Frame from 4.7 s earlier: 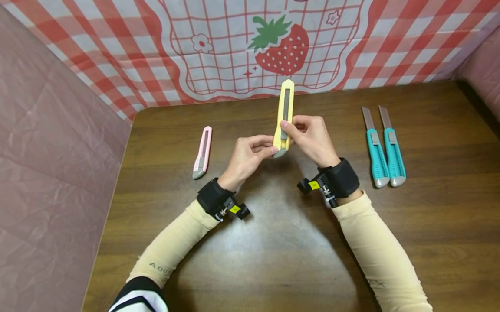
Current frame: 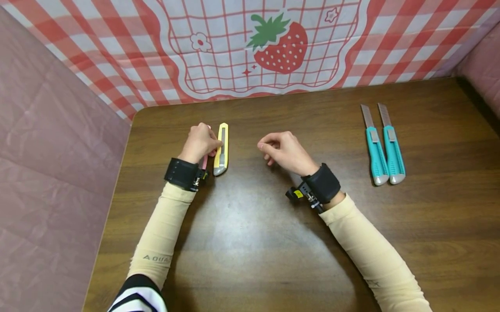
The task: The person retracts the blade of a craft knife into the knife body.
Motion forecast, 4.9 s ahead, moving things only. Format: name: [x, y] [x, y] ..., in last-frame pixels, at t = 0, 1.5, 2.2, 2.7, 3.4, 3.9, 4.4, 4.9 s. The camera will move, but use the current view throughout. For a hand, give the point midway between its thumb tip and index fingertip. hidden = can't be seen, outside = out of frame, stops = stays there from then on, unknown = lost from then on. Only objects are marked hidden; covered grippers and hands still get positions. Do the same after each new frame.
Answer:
teal craft knife: [377, 154] [377, 154] [372, 147] [368, 146] [317, 146] [294, 149] stops
left hand: [225, 145] [275, 151] [283, 158] [284, 160] [288, 159] [292, 166] stops
right hand: [263, 147] [355, 102] [371, 129] [369, 133] [327, 124] [300, 127] [297, 122] [297, 123]

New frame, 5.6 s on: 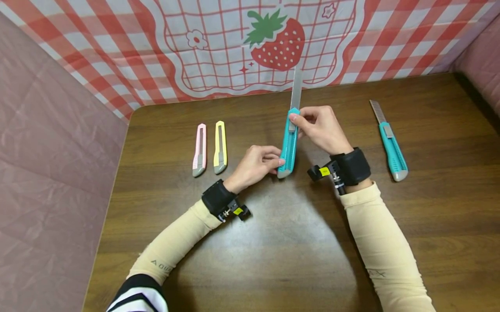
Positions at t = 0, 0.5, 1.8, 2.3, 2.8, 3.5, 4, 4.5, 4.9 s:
teal craft knife: [289, 143] [289, 142] [286, 135] stops

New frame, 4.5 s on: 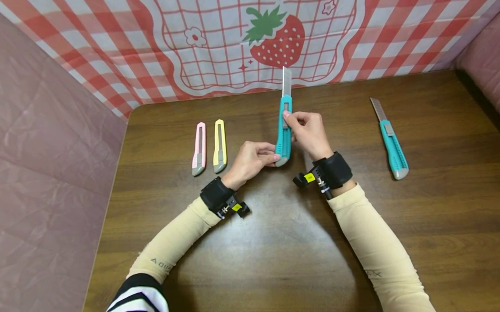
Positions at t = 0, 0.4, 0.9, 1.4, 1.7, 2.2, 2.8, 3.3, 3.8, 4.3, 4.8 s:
teal craft knife: [284, 131] [285, 130] [282, 127] [283, 126] [283, 127] [284, 126] [281, 126] [282, 123] stops

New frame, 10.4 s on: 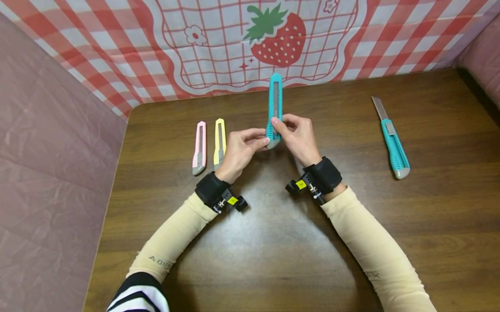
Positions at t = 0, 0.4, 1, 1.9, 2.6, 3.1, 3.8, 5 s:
teal craft knife: [275, 111] [275, 111] [275, 111] [274, 112] [268, 129] [244, 142] stops
left hand: [274, 136] [274, 136] [274, 136] [274, 136] [260, 122] [245, 112] stops
right hand: [276, 121] [277, 121] [276, 124] [277, 121] [274, 134] [249, 145] [249, 145] [284, 129]

